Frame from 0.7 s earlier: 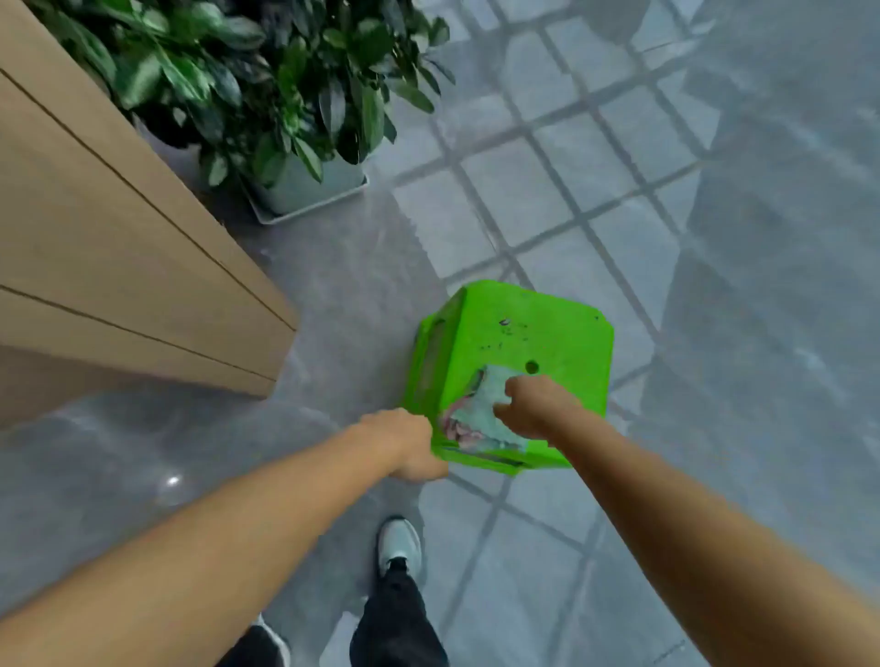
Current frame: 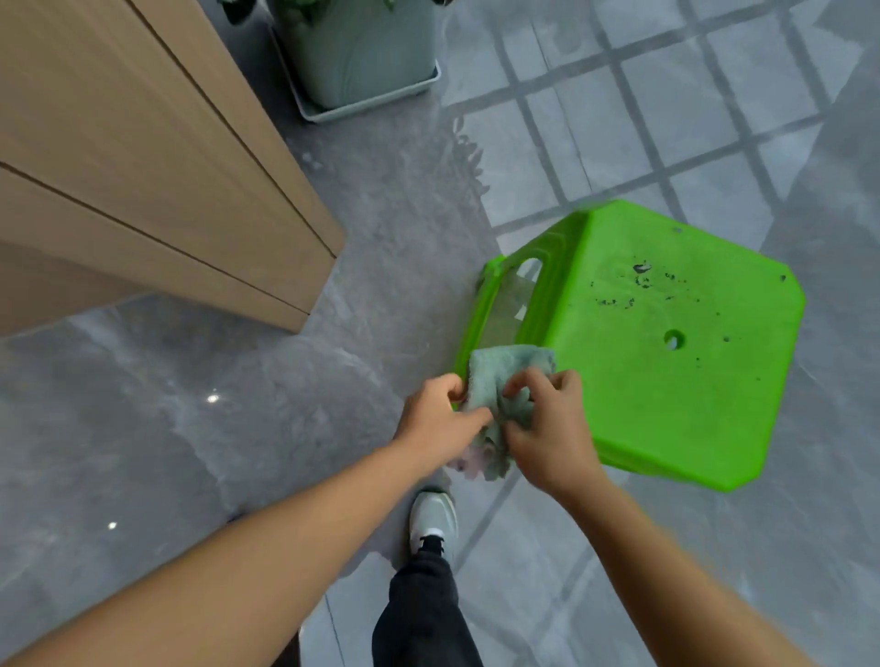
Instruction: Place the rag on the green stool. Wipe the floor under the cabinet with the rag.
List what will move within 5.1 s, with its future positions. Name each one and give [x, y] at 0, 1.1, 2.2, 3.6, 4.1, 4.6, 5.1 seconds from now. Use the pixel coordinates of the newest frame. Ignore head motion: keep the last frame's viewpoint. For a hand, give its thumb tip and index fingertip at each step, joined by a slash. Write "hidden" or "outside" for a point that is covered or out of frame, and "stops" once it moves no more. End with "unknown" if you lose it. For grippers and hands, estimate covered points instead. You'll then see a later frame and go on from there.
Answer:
green and pink rag: [500, 404] [338, 324] [321, 342] [305, 362] [230, 351] [261, 362] [148, 322]
left hand: [490, 415]/[469, 416] [291, 407]/[253, 395] [301, 403]/[246, 402] [296, 402]/[241, 402] [246, 419]/[206, 424] stops
right hand: [512, 423]/[506, 395] [330, 349]/[331, 317] [319, 374]/[303, 344] [304, 395]/[298, 357] [241, 381]/[219, 348] [277, 389]/[257, 360] [161, 346]/[145, 316]

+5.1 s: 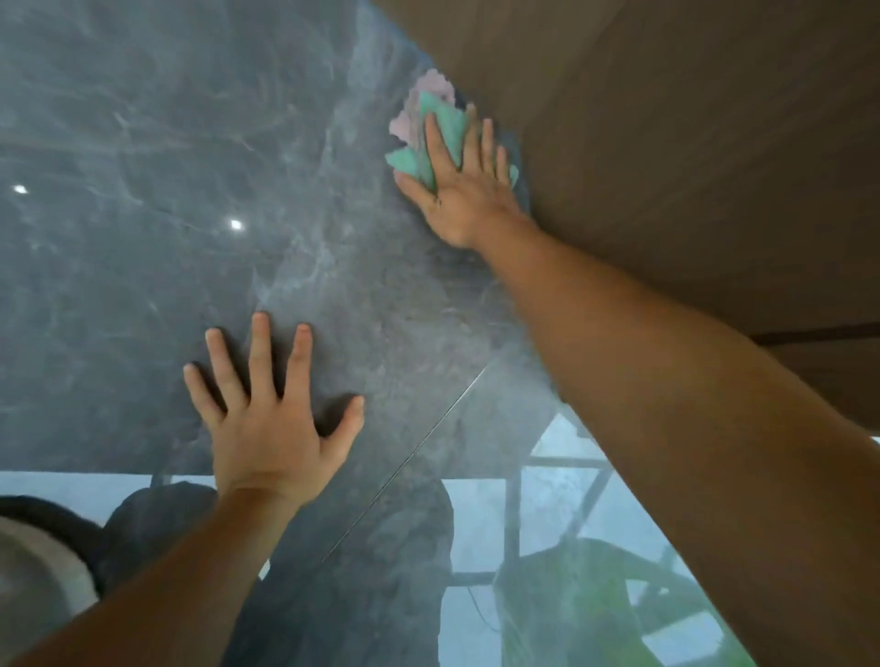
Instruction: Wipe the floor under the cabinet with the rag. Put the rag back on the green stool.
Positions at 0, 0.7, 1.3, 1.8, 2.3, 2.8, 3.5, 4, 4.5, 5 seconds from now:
green and pink rag: [439, 135] [464, 157] [457, 205] [492, 427] [448, 368] [758, 420] [739, 468] [592, 469] outside hidden
left hand: [352, 398]/[295, 328] [348, 398]/[292, 331] [351, 395]/[293, 328] [350, 397]/[294, 329] [341, 390]/[292, 329] [422, 419]/[340, 382] [431, 425]/[352, 382] [587, 528]/[549, 492] outside unknown
right hand: [405, 178]/[438, 126] [420, 196]/[462, 146] [417, 251]/[451, 188] [459, 485]/[486, 414] [431, 424]/[440, 361] [712, 420]/[757, 413] [666, 456]/[723, 454] [592, 503]/[624, 484] outside unknown

